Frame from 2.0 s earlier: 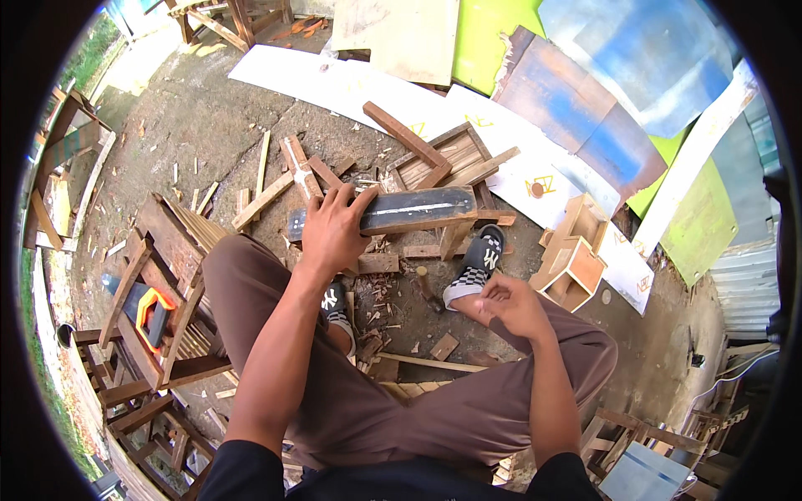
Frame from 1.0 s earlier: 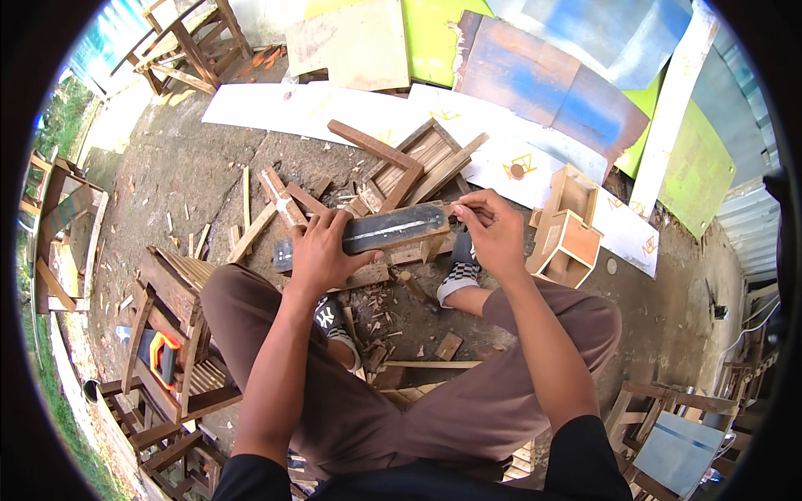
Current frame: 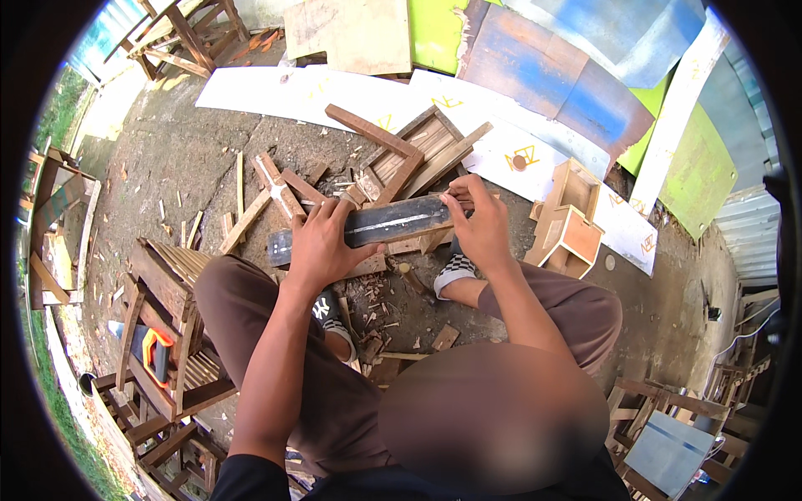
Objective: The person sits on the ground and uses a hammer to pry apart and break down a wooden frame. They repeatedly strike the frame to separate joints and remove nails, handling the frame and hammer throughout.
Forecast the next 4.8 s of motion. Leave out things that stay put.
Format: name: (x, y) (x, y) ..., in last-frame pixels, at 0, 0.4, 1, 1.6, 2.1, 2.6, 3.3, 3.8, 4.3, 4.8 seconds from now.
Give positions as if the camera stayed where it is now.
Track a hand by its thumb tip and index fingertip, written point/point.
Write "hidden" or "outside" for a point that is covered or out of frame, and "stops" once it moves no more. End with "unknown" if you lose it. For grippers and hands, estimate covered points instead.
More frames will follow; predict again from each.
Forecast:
small metal nail: (459, 198) (459, 197) (443, 197) (424, 195) (437, 197) (436, 201) (437, 197) stops
left hand: (378, 249)/(351, 209) (398, 239)/(371, 210) (433, 223)/(430, 197) (418, 203)/(422, 203) (423, 210)/(424, 214) (424, 202)/(422, 197) (426, 203)/(422, 199) (424, 203)/(422, 199) (431, 195)/(433, 188) (435, 205)/(433, 194)
right hand: (444, 197)/(453, 189) (445, 196)/(453, 190) (449, 200)/(450, 196) (466, 188)/(462, 186) (450, 200)/(446, 195) (452, 203)/(446, 195) (448, 200)/(453, 189) (445, 199)/(451, 190) stops

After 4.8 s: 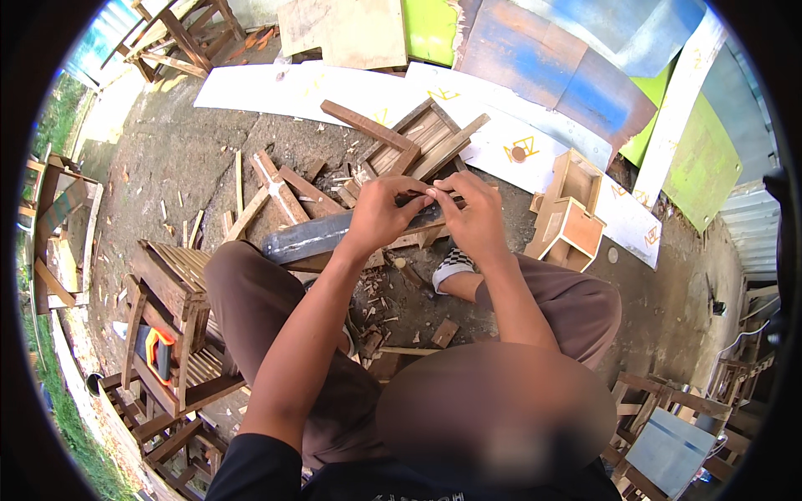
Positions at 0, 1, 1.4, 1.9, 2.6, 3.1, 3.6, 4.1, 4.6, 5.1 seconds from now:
claw hammer with wooden handle: (410, 274) (410, 274) (397, 283) (411, 283) (519, 316) (481, 239) (473, 232) (486, 212) (481, 223) (480, 223)
small metal nail: (430, 188) (439, 200) (432, 200) (431, 200) (442, 199) (441, 202) stops
right hand: (433, 192)/(440, 187) (443, 257)/(433, 274) (404, 271)/(394, 280) (407, 280)/(406, 285) (506, 258)/(499, 246) (475, 214)/(482, 222) (464, 223)/(469, 194) (480, 212)/(482, 188) (471, 215)/(475, 203) (474, 217)/(473, 205)

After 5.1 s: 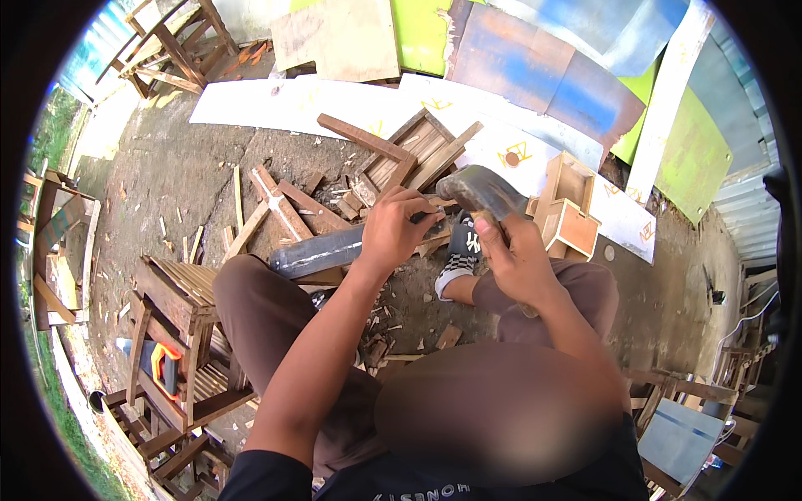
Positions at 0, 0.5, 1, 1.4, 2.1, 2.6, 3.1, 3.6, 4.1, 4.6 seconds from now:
left hand: (438, 218)/(430, 211) (437, 215)/(430, 210) (436, 216)/(431, 211) (443, 223)/(435, 206) (443, 211)/(431, 209) (444, 221)/(430, 204) (450, 231)/(425, 197) (434, 252)/(422, 204) (432, 244)/(413, 211) (431, 241)/(411, 215)
right hand: (475, 223)/(473, 211) (473, 225)/(472, 209) (483, 226)/(488, 196) (491, 220)/(486, 228) (476, 223)/(478, 237) (473, 228)/(478, 238) (473, 226)/(471, 217) (476, 234)/(475, 224) (476, 233)/(473, 223) (475, 222)/(477, 240)

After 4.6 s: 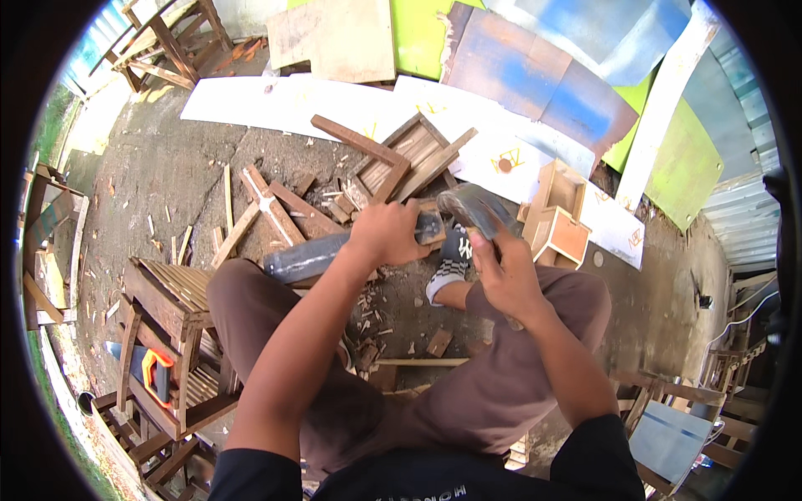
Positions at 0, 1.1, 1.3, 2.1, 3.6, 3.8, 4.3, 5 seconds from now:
claw hammer with wooden handle: (484, 237) (535, 236) (469, 240) (485, 240) (509, 231) (501, 232) (476, 247) (478, 242)
left hand: (426, 247)/(406, 221) (427, 247)/(402, 219) (431, 242)/(402, 214) (431, 237)/(401, 210) (434, 210)/(422, 200) (438, 220)/(422, 194) (423, 245)/(388, 208) (417, 236)/(385, 213)
right hand: (474, 232)/(474, 249) (533, 241)/(511, 238) (464, 242)/(460, 242) (471, 243)/(470, 228) (505, 224)/(496, 250) (496, 230)/(483, 239) (470, 254)/(464, 243) (474, 241)/(466, 245)

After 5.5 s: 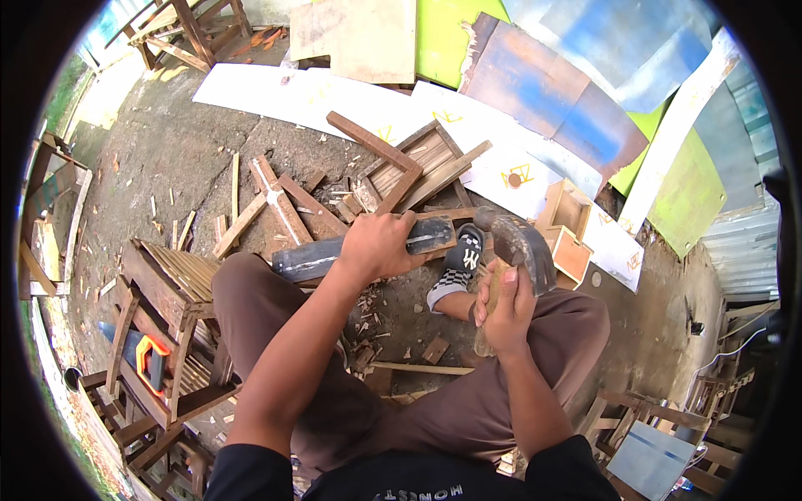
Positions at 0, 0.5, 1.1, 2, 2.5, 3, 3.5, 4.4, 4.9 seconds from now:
wooden frame with black top strip: (363, 250) (363, 252) (362, 254) (361, 247) (357, 247) (360, 247) (362, 256) (378, 213) (397, 207)
claw hammer with wooden handle: (503, 268) (523, 273) (532, 272) (484, 256) (463, 260) (493, 263) (492, 258) (464, 253) (463, 253)
left hand: (426, 253)/(399, 223) (428, 257)/(402, 227) (422, 257)/(399, 229) (424, 254)/(401, 224) (420, 247)/(393, 221) (422, 248)/(396, 221) (418, 273)/(417, 226) (210, 350)/(224, 339) (224, 352)/(233, 342)
right hand: (514, 268)/(490, 267) (519, 284)/(491, 276) (519, 297)/(501, 271) (472, 265)/(475, 253) (463, 271)/(463, 265) (487, 259)/(479, 268) (462, 249)/(475, 254) (433, 258)/(447, 254) (434, 248)/(446, 255)

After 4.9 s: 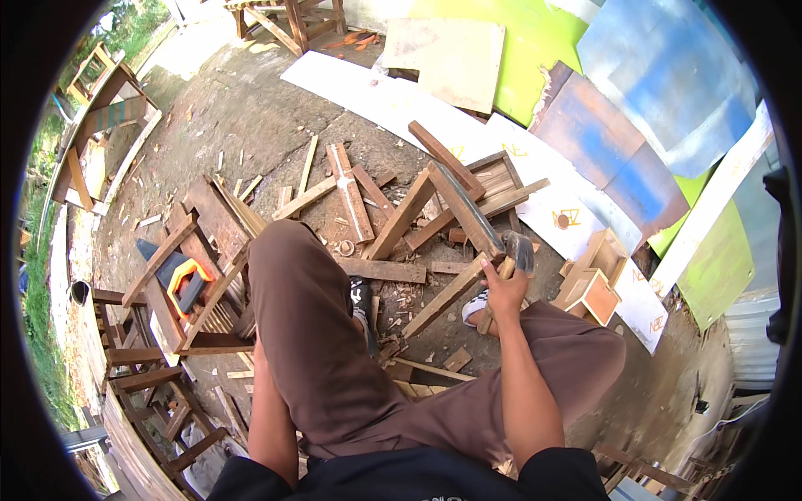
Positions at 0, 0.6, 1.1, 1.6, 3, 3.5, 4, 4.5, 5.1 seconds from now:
wooden frame with black top strip: (459, 215) (464, 211) (452, 219) (456, 226) (453, 229) (446, 222) (440, 234) (426, 224) (424, 218)
claw hammer with wooden handle: (508, 269) (513, 270) (522, 304) (531, 361) (512, 370) (530, 358) (522, 372) (476, 425) (524, 337)
left hand: (260, 303)/(272, 298) (422, 216)/(428, 225) (455, 197)/(476, 217) (475, 227)/(480, 239) (473, 236)/(469, 233) (463, 235)/(469, 238) (436, 220)/(468, 234) (437, 226)/(455, 227) (446, 224)/(444, 216)
right hand: (484, 259)/(492, 268) (490, 256)/(499, 269) (493, 296)/(505, 306) (538, 361)/(516, 356) (508, 370)/(515, 363) (519, 351)/(515, 348) (499, 360)/(504, 356) (475, 389)/(491, 378) (503, 337)/(508, 331)

